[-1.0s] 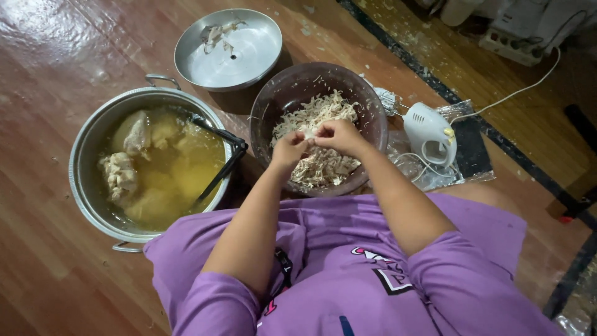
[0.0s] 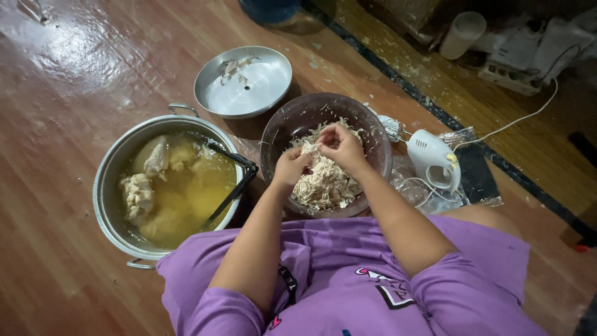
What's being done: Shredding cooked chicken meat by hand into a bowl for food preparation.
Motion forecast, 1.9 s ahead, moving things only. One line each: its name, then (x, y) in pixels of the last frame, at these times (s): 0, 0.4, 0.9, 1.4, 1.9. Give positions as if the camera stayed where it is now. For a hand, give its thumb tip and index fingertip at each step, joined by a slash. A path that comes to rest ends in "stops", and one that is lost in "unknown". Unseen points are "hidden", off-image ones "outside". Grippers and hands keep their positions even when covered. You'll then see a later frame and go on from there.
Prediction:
left hand: (309, 158)/(311, 155) (311, 155)/(314, 153) (310, 153)/(305, 148) (307, 152)/(299, 147) (304, 151)/(297, 146)
right hand: (318, 149)/(322, 133) (319, 148)/(327, 124) (314, 145)/(323, 129) (312, 149)/(314, 147) (317, 147)/(316, 144)

